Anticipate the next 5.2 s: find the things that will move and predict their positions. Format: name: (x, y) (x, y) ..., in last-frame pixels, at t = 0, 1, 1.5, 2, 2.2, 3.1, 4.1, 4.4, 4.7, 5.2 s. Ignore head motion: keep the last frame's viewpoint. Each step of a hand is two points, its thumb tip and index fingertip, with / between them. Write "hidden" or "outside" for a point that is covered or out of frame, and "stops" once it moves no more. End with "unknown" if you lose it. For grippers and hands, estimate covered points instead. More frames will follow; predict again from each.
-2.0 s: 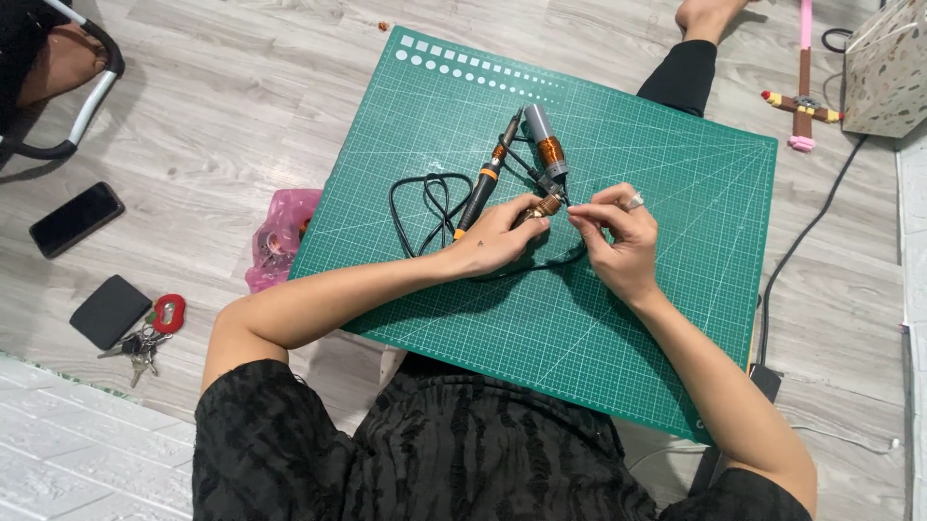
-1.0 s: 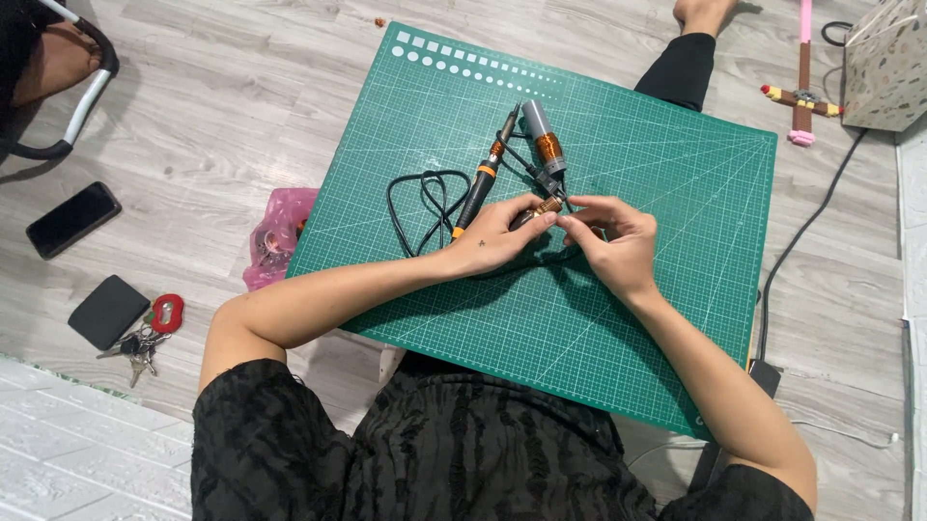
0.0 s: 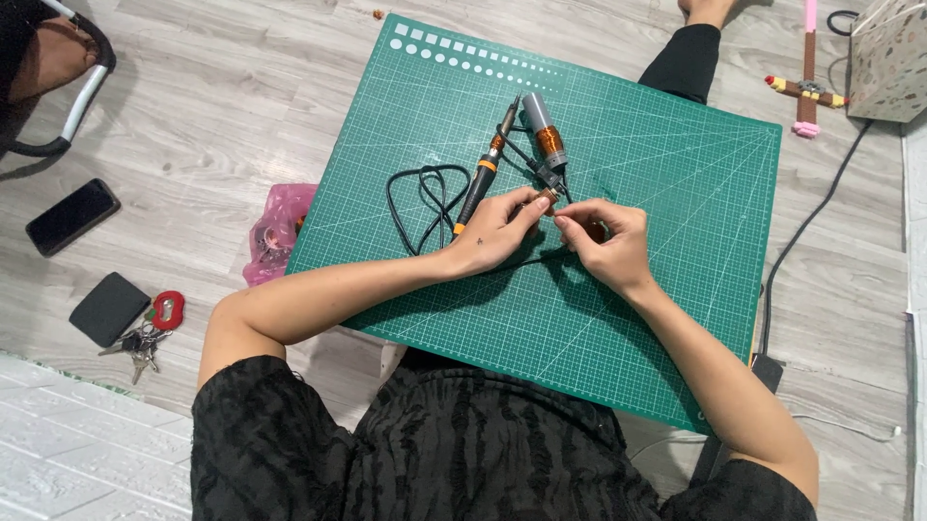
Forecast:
dark-handled tool wound with copper wire: (543, 200) (542, 201) (544, 205) (544, 203) (543, 203) (544, 203) (546, 203) (548, 203) (549, 203) (559, 228)
left hand: (547, 202)/(549, 221) (549, 215)/(547, 201) (548, 214)/(547, 207) (545, 210)/(547, 203) (546, 209)/(550, 203) (553, 211)/(555, 200) (538, 209)/(549, 190) (539, 206)/(553, 192) (541, 205)/(553, 191) (550, 229)/(569, 213)
right hand: (560, 219)/(557, 217) (566, 210)/(560, 209) (562, 212)/(560, 213) (557, 214)/(555, 211) (556, 215)/(554, 217) (562, 211)/(562, 213) (553, 211)/(560, 221) (554, 211)/(561, 222) (555, 210)/(562, 220) (574, 230)/(569, 238)

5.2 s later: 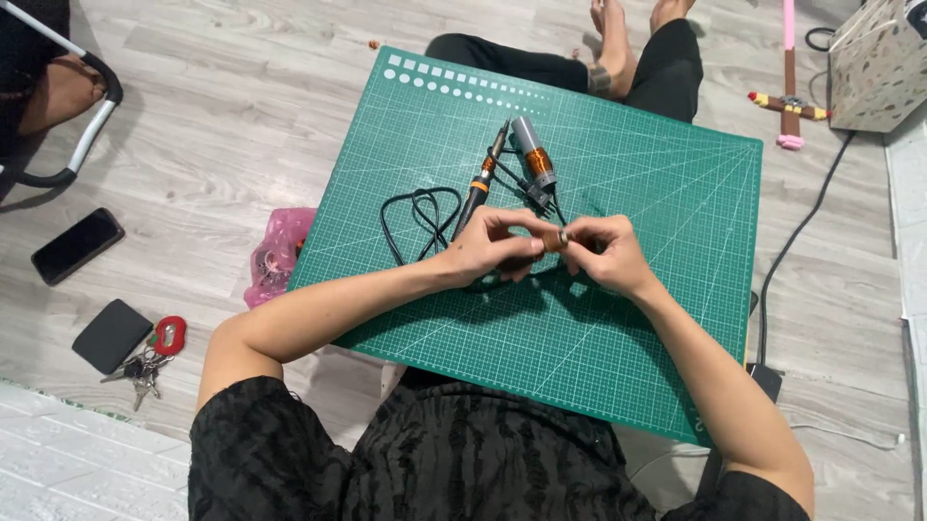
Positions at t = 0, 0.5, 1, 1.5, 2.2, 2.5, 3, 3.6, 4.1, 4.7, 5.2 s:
dark-handled tool wound with copper wire: (547, 242) (540, 265) (538, 210) (550, 264) (537, 223) (546, 231) (530, 247) (544, 281) (537, 225) (541, 293) (534, 200)
left hand: (539, 243)/(556, 228) (545, 268)/(544, 258) (530, 214)/(532, 206) (542, 263)/(547, 254) (534, 224)/(535, 215) (538, 235)/(539, 228) (537, 275)/(547, 244) (533, 277)/(541, 248) (534, 227)/(535, 219) (532, 293)/(544, 245) (525, 205)/(527, 199)
right hand: (562, 244)/(558, 251) (550, 241)/(553, 239) (555, 237)/(541, 239) (562, 248)/(555, 246) (549, 243)/(551, 248) (555, 240)/(544, 245) (551, 238)/(552, 244) (558, 231)/(562, 235) (559, 241)/(557, 246) (562, 231)/(565, 238) (562, 231)/(558, 232)

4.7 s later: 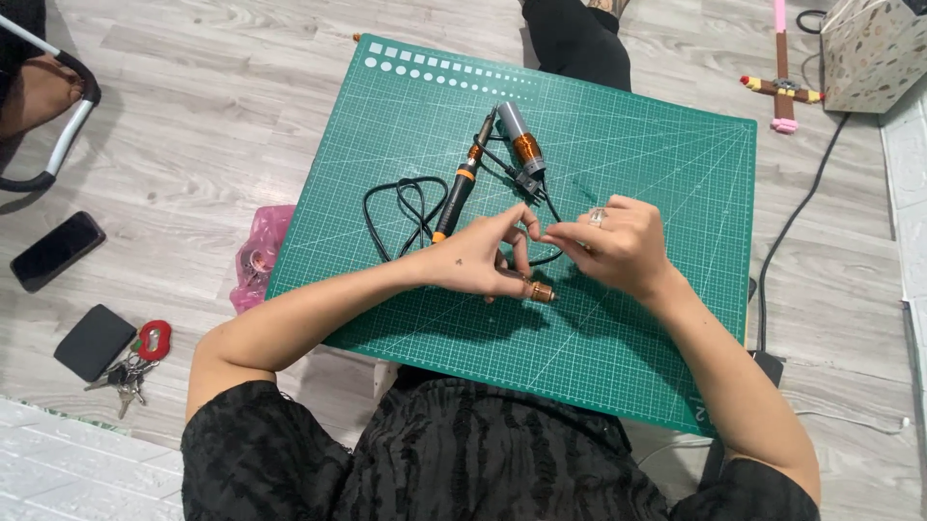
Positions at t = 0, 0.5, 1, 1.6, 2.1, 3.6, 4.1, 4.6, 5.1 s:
dark-handled tool wound with copper wire: (535, 289) (523, 195) (538, 281) (526, 199) (542, 281) (529, 204) (527, 258) (535, 228) (529, 284)
left hand: (525, 290)/(536, 241) (515, 200)/(516, 194) (529, 282)/(539, 239) (514, 206)/(518, 197) (536, 282)/(536, 275) (521, 212)/(521, 204) (525, 263)/(529, 254) (528, 232)/(529, 222) (524, 289)/(548, 238)
right hand: (553, 224)/(556, 232) (553, 225)/(548, 226) (553, 228)/(548, 231) (552, 232)/(544, 233) (550, 239)/(546, 240) (548, 229)/(540, 239) (538, 239)/(554, 246) (544, 242)/(534, 250) (565, 209)/(560, 213)

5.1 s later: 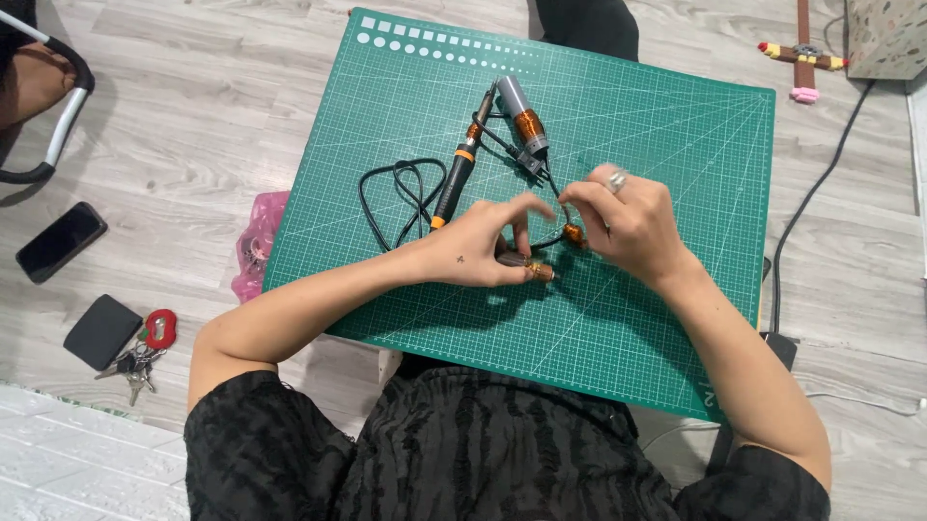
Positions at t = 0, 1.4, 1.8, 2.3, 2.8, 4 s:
dark-handled tool wound with copper wire: (532, 266) (525, 222) (510, 145) (537, 266) (523, 172) (524, 208)
left hand: (527, 272)/(551, 218) (520, 228)/(521, 217) (505, 151)/(506, 139) (530, 265)/(544, 211) (516, 180)/(516, 170) (519, 200)/(521, 196)
right hand: (569, 187)/(564, 192) (577, 190)/(563, 191) (550, 204)/(542, 178) (552, 210)/(546, 213) (558, 220)/(555, 230) (547, 217)/(552, 232)

